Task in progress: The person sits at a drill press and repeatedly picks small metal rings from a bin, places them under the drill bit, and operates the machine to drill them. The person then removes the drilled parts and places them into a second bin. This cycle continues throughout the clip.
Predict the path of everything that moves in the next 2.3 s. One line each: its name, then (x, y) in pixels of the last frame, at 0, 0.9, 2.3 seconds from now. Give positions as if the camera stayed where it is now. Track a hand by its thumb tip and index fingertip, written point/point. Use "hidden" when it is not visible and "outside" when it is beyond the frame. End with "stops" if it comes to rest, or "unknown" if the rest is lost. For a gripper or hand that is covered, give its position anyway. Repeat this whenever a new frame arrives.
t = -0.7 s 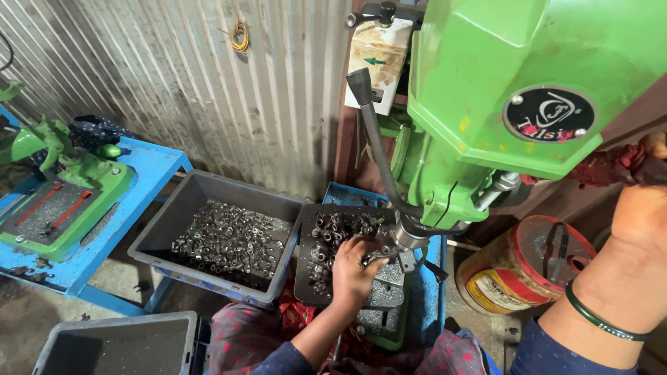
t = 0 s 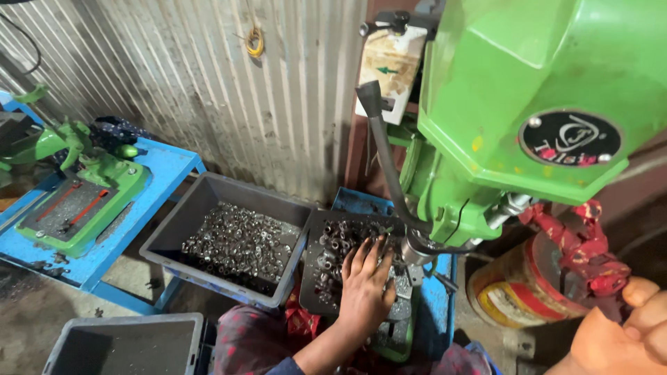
drill press feed handle wrapped in red cloth: (582, 250) (638, 188) (623, 197)
left hand: (391, 282)/(389, 249) (386, 251)/(379, 254) (388, 268)/(386, 259)
right hand: (657, 328)/(653, 346) outside outside

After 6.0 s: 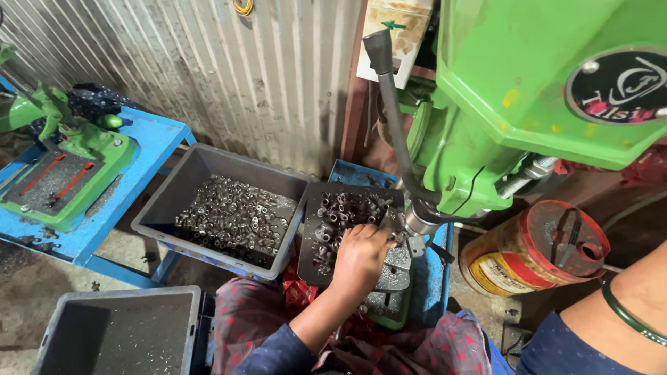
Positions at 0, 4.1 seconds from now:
drill press feed handle wrapped in red cloth: (631, 170) (665, 136)
right hand: outside/(666, 312) outside

